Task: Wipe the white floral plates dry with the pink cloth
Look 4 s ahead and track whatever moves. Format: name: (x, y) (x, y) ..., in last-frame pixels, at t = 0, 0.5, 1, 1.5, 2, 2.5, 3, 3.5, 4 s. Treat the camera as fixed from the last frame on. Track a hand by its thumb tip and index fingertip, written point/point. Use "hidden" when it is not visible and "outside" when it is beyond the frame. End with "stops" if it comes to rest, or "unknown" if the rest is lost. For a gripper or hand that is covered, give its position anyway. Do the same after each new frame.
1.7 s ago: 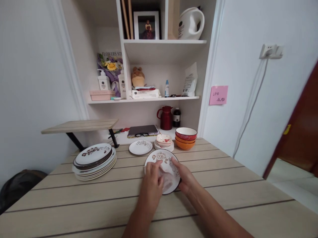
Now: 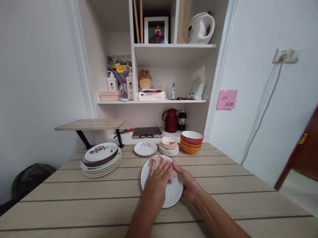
pink cloth: (162, 167) (162, 165) (175, 174) (153, 164) (166, 173) (169, 180) (155, 168) (163, 173) (169, 176)
white plate with pale flowers: (162, 181) (164, 179) (166, 170) (163, 175) (158, 180) (168, 167) (160, 179) (156, 183) (165, 172)
left hand: (164, 180)/(175, 165) (160, 176)/(171, 173) (180, 192)/(186, 182) (154, 173)/(161, 160) (162, 178)/(172, 161) (173, 186)/(180, 174) (155, 173)/(158, 160) (161, 177)/(170, 164) (167, 180)/(172, 166)
right hand: (171, 162)/(163, 167) (173, 161)/(163, 165) (177, 158)/(167, 163) (174, 159)/(164, 163) (170, 161)/(159, 166) (180, 156)/(167, 160) (170, 162)/(160, 165) (168, 163)/(157, 167) (176, 159)/(165, 161)

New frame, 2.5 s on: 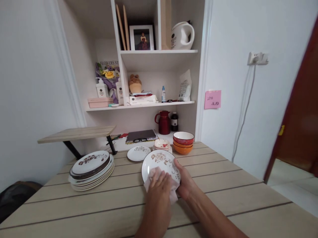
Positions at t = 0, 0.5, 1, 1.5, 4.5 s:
pink cloth: (162, 184) (148, 174) (156, 179) (162, 181) (131, 172)
white plate with pale flowers: (160, 172) (153, 185) (150, 190) (158, 177) (142, 156)
left hand: (166, 190)/(173, 177) (148, 179)/(151, 165) (154, 182)/(163, 169) (160, 185)/(165, 170) (129, 177)/(126, 175)
right hand: (171, 159)/(160, 164) (162, 166)/(153, 170) (160, 167)/(150, 173) (168, 162)/(158, 166) (148, 153)/(146, 158)

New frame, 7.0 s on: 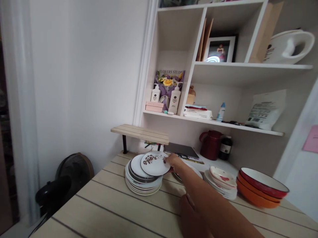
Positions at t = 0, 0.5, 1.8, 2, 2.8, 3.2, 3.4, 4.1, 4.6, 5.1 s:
pink cloth: hidden hidden hidden (192, 193) (230, 219) (220, 201) (214, 197) (215, 198) (245, 231) (216, 204)
white plate with dark brown flowers: (168, 165) (188, 167) (225, 218) (223, 220) (224, 215) (222, 231) (222, 223) (224, 227) (233, 211) (230, 214)

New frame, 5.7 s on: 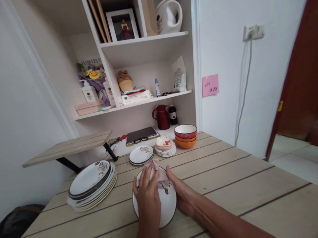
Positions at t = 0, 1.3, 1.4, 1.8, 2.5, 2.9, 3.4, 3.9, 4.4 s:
pink cloth: (158, 175) (173, 191) (171, 186) (152, 175) (159, 180) (173, 189) (156, 181) (167, 181) (159, 178)
white plate with dark brown flowers: (155, 197) (156, 189) (157, 188) (157, 188) (155, 193) (160, 180) (159, 185) (156, 189) (163, 182)
left hand: (152, 182)/(159, 170) (167, 194)/(177, 182) (162, 190)/(172, 177) (148, 182)/(149, 170) (153, 181)/(151, 166) (164, 189)/(170, 174) (150, 184)/(146, 171) (161, 183)/(161, 167) (144, 179)/(140, 168)
right hand: (167, 166)/(151, 179) (166, 165)/(157, 179) (165, 165)/(156, 176) (166, 165)/(154, 174) (164, 168)/(152, 176) (169, 163)/(158, 172) (168, 165)/(157, 172) (165, 170)/(155, 174) (170, 167)/(160, 171)

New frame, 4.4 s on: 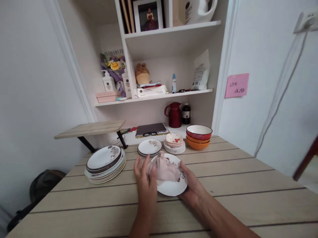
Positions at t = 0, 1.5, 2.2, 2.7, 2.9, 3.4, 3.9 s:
pink cloth: (165, 169) (172, 180) (173, 172) (164, 164) (176, 171) (163, 168) (163, 194)
left hand: (151, 167)/(148, 157) (151, 168)/(164, 164) (151, 169)/(164, 164) (153, 169)/(161, 164) (153, 169)/(161, 165) (154, 169)/(160, 163) (154, 169)/(165, 167)
right hand: (177, 162)/(166, 164) (180, 186)/(173, 180) (182, 182)/(169, 172) (169, 173)/(161, 162) (174, 170)/(174, 174) (168, 171)/(160, 159) (168, 191)/(154, 183)

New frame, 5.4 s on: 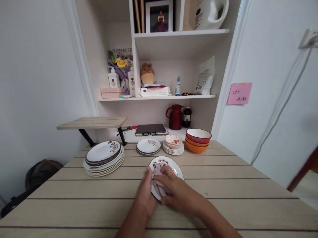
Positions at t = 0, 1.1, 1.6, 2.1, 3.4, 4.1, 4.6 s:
pink cloth: (158, 180) (158, 169) (164, 189) (170, 174) (163, 169) (160, 171) (162, 188)
white plate with dark brown flowers: (165, 178) (170, 182) (166, 182) (170, 184) (170, 186) (172, 189) hidden
left hand: (153, 166)/(164, 165) (154, 166)/(165, 165) (155, 167)/(164, 166) (157, 167)/(162, 166) (159, 168)/(163, 166) (156, 167)/(165, 169) unknown
right hand: (166, 200)/(153, 180) (163, 176)/(157, 172) (170, 193)/(163, 188) (175, 175)/(170, 169) (167, 172)/(164, 168) (164, 174)/(161, 169) (164, 191)/(159, 185)

